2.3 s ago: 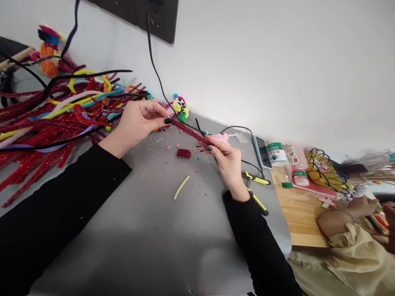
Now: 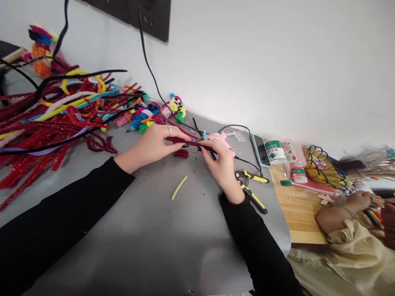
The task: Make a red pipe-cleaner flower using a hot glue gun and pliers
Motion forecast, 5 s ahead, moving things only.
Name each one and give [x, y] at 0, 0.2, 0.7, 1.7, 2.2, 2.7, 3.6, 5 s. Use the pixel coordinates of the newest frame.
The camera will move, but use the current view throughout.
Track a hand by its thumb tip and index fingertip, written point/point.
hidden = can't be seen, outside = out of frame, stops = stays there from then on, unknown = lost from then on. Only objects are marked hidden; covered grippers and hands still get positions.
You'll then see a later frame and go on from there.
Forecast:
red glitter pipe cleaner: [189, 142] [190, 143] [190, 143] [200, 149] [196, 144] stops
left hand: [185, 142]/[191, 142] [184, 142]/[191, 142] [185, 144]/[192, 141] [199, 149]/[200, 143] [195, 143]/[192, 136] [196, 141]/[189, 135] [194, 138]/[188, 137] [188, 143]/[191, 145]
right hand: [203, 147]/[196, 145] [201, 148]/[195, 146] [200, 147]/[196, 146] [205, 143]/[201, 145] [209, 143]/[204, 128] [194, 154]/[193, 139] [198, 150]/[190, 146] [199, 149]/[198, 145]

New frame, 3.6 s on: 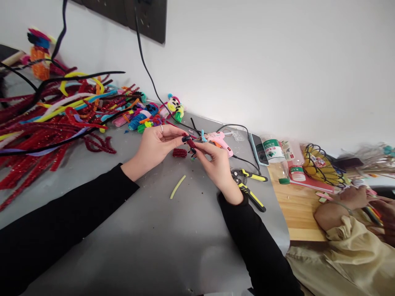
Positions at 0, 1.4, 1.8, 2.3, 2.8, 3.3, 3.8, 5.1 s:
red glitter pipe cleaner: [191, 143] [191, 144] [188, 139] [190, 144] [186, 138] [178, 134] stops
pink hot glue gun: [217, 139] [217, 139] [217, 139] [217, 139] [217, 139] [216, 140] [218, 132] [202, 136]
left hand: [191, 138]/[185, 137] [185, 143]/[189, 145] [180, 140]/[183, 138] [183, 142]/[181, 143] [175, 132]/[183, 130] [171, 132]/[179, 130] [170, 134]/[176, 133] [173, 138]/[182, 134]
right hand: [195, 150]/[188, 146] [196, 149]/[195, 145] [203, 146]/[201, 144] [199, 147]/[196, 147] [201, 145]/[200, 146] [215, 147]/[223, 143] [217, 141]/[223, 137] [204, 143]/[211, 140]

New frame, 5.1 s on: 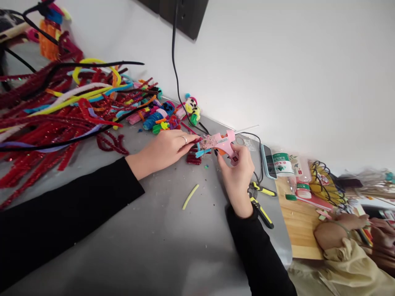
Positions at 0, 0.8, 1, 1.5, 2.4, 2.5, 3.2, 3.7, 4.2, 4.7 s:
left hand: [191, 143]/[199, 139] [189, 142]/[195, 141] [189, 143]/[195, 141] [189, 143]/[195, 142] stops

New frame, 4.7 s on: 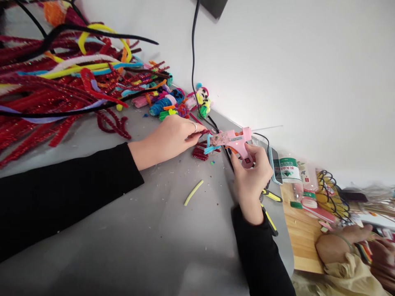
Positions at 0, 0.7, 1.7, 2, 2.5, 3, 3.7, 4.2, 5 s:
pink hot glue gun: [234, 140] [237, 141] [239, 140] [240, 140] [239, 140] [239, 140] [242, 140] [248, 140] [241, 139]
left hand: [197, 134]/[201, 137] [196, 132]/[203, 132] [195, 130]/[202, 131] [195, 129]/[202, 128] [195, 129]/[201, 128] [195, 127]/[200, 127] [196, 129]/[201, 128] [191, 127]/[199, 126] [197, 135]/[204, 134]
right hand: [234, 151]/[242, 150] [236, 150]/[244, 150] [239, 150]/[246, 151] [239, 150]/[247, 151] [240, 152]/[247, 151] [240, 151]/[247, 151] [239, 151]/[249, 149] [243, 151]/[256, 149] [239, 151]/[248, 149]

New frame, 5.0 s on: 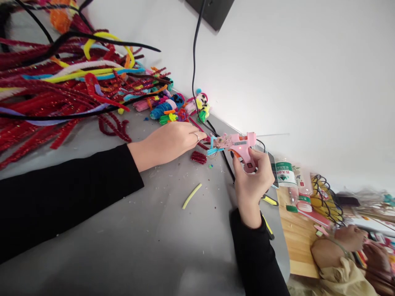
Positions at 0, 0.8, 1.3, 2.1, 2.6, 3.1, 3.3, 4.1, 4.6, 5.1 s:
red glitter pipe cleaner: [204, 142] [204, 143] [204, 142] [204, 139] [204, 138] [202, 136] [202, 136] [211, 139] [215, 165] [213, 169]
left hand: [196, 139]/[203, 138] [196, 140]/[202, 138] [195, 137]/[201, 136] [194, 133]/[199, 134] [194, 131]/[199, 132] [193, 129]/[196, 130] [193, 127]/[195, 130] [200, 127]/[210, 131] [207, 152]/[219, 153] [208, 155]/[218, 157]
right hand: [237, 155]/[246, 153] [237, 153]/[245, 153] [238, 154]/[246, 154] [242, 155]/[248, 155] [243, 155]/[249, 155] [243, 155]/[249, 154] [242, 156]/[248, 154] [234, 155]/[241, 151] [218, 174]/[215, 161] [214, 175]/[213, 168]

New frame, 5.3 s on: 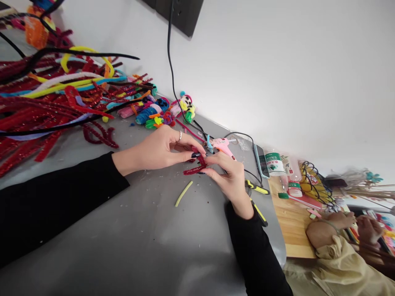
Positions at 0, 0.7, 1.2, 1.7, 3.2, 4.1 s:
red glitter pipe cleaner: [198, 164] [196, 157] [196, 156] [194, 156] [195, 155] [203, 127]
left hand: [194, 154]/[204, 155] [193, 149]/[208, 155] [197, 158]/[200, 153] [196, 157]/[199, 157] [195, 155]/[200, 156] [203, 123]/[205, 126]
right hand: [200, 170]/[200, 164] [204, 166]/[204, 166] [204, 165]/[204, 165] [203, 165]/[203, 166] [206, 161]/[201, 161] [210, 131]/[205, 131]

